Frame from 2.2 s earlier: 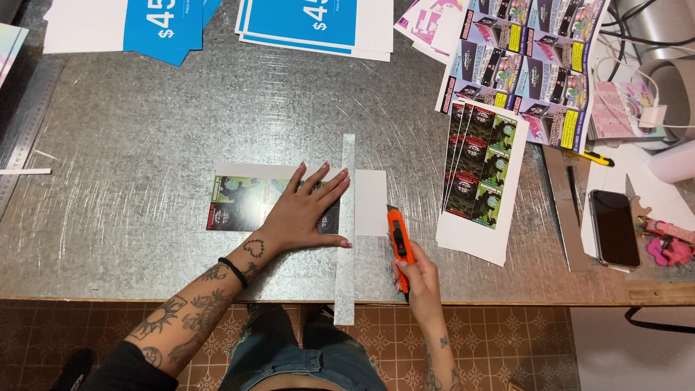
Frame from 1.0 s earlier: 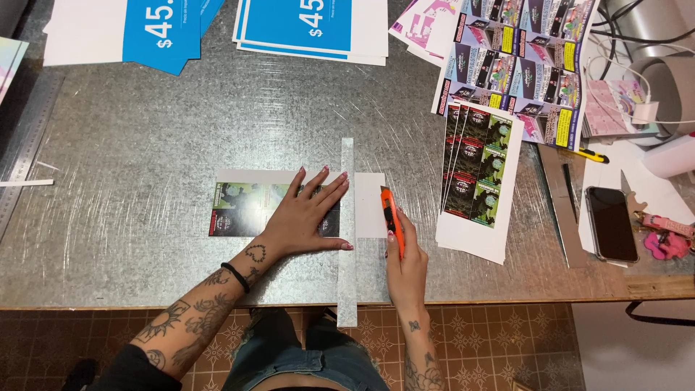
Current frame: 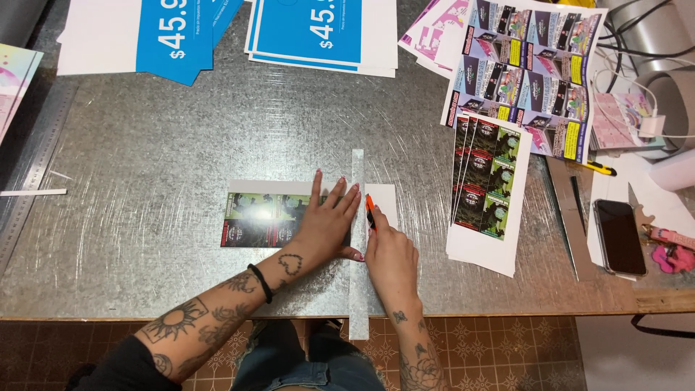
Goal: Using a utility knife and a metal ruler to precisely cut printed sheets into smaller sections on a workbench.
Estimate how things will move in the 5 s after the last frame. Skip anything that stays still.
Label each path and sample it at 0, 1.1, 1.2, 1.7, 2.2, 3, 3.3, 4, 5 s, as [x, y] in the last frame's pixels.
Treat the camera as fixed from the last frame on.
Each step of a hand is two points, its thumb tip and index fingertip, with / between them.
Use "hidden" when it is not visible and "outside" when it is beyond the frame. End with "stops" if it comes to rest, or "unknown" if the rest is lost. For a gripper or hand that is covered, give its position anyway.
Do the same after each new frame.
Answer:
orange utility knife: [371, 214] [372, 269] [372, 275] [390, 248] [369, 214] [391, 317] [365, 302] [448, 320] [313, 353]
plain metal ruler strip: [358, 244] [360, 242] [360, 242] [360, 244] [359, 243] [354, 245] [358, 238] [409, 228] [318, 231]
green and black printed sheet: [308, 215] [312, 214] [312, 215] [311, 215] [308, 214] [306, 215] [314, 218] [282, 219] [300, 215]
left hand: [366, 261]/[359, 197] [363, 262]/[363, 192] [365, 265]/[363, 192] [366, 264]/[363, 193] [366, 264]/[359, 194] [354, 239]/[348, 182] [294, 246]/[298, 185] [277, 285]/[272, 217] [334, 231]/[326, 179]
right hand: [373, 236]/[372, 212] [376, 300]/[381, 264] [377, 307]/[380, 273] [392, 272]/[399, 240] [373, 238]/[371, 214] [399, 334]/[395, 298] [371, 314]/[370, 283] [448, 342]/[463, 304] [323, 361]/[307, 328]

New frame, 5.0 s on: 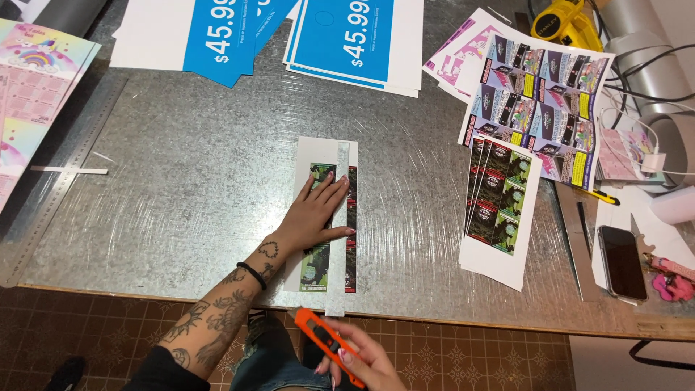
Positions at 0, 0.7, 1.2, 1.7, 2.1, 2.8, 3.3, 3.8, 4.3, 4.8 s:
left hand: [354, 233]/[350, 183] [346, 250]/[353, 182] stops
right hand: [339, 353]/[323, 322] [345, 338]/[342, 317] [342, 332]/[340, 309] [342, 332]/[338, 310] [344, 332]/[341, 311] stops

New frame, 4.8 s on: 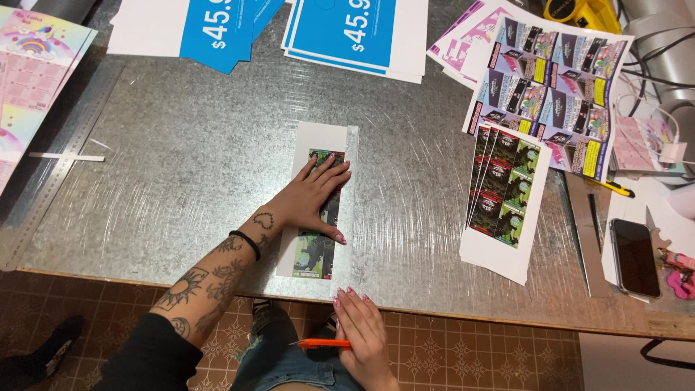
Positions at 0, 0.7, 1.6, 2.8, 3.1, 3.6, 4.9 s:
orange utility knife: [326, 343] [326, 343] [325, 343] [370, 172] stops
left hand: [341, 244]/[351, 173] [343, 244]/[351, 173] [338, 257]/[351, 171] stops
right hand: [343, 323]/[336, 301] [343, 322]/[336, 302] [340, 324]/[332, 302] [372, 185]/[373, 167] [373, 185]/[373, 167] stops

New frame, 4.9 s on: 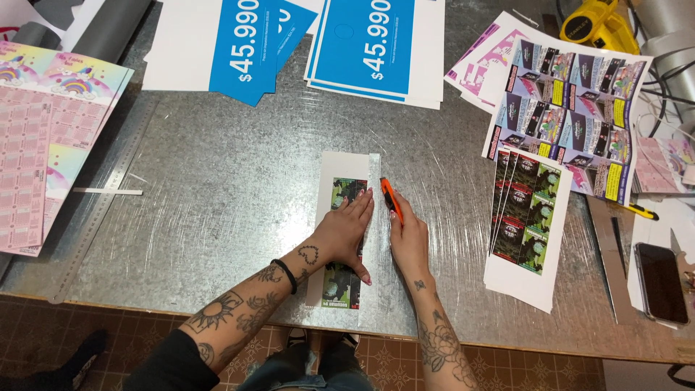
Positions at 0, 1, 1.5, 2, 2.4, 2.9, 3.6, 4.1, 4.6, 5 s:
right hand: [395, 218]/[393, 195] [394, 215]/[392, 194] [389, 205]/[388, 190] [389, 209]/[390, 191] [382, 221]/[391, 192] [384, 221]/[392, 192] stops

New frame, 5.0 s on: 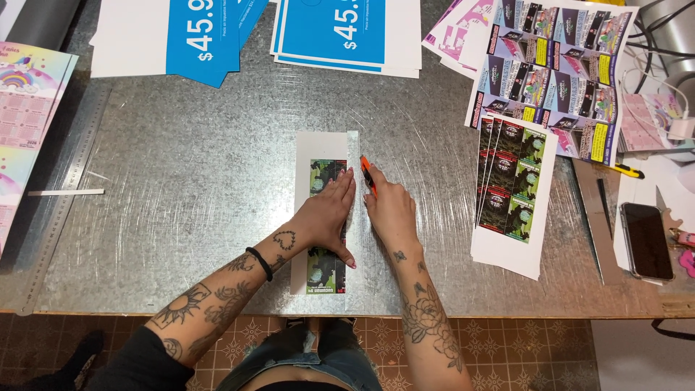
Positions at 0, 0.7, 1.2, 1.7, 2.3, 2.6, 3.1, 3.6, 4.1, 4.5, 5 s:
orange utility knife: [368, 177] [366, 174] [364, 182] [363, 216] [368, 276] [372, 308] [395, 313] [370, 182] [367, 179] [364, 184] [368, 265]
right hand: [370, 199]/[372, 171] [369, 187]/[368, 170] [366, 198]/[366, 179] [369, 239]/[368, 210] [373, 310]/[377, 273] [374, 348]/[379, 308] [401, 337]/[405, 299] [372, 204]/[373, 177] [371, 202]/[370, 175] [364, 201]/[362, 181] [375, 294]/[375, 259]

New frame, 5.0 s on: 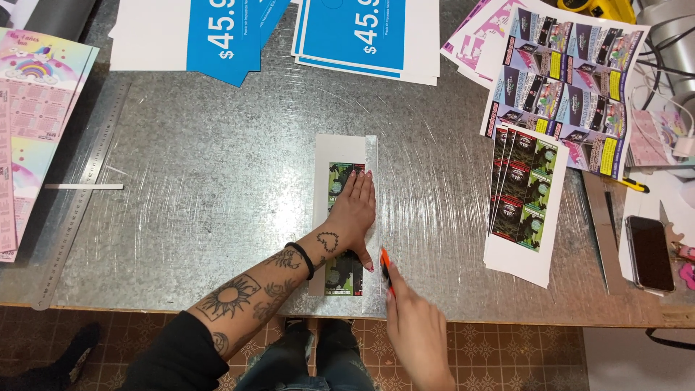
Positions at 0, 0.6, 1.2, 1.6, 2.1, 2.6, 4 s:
orange utility knife: [388, 268] [396, 333] [372, 279] [417, 259] [406, 276] [449, 275] [396, 347]
plain metal ruler strip: [371, 226] [374, 225] [332, 243] [284, 213] [267, 219] [257, 202] [257, 202]
green and black printed sheet: [344, 215] [348, 214] [348, 219] [348, 219] [348, 219] [346, 234] [329, 207]
left hand: [367, 275]/[375, 185] [371, 272]/[377, 182] [327, 319]/[357, 296] [249, 282]/[291, 270] [298, 315]/[298, 268] [329, 320]/[337, 289] [373, 326]/[397, 280]
right hand: [394, 297]/[394, 263] [400, 362]/[408, 320] [379, 302]/[379, 271] [416, 280]/[411, 273] [412, 292]/[412, 269] [434, 295]/[439, 278] [391, 323]/[391, 304]

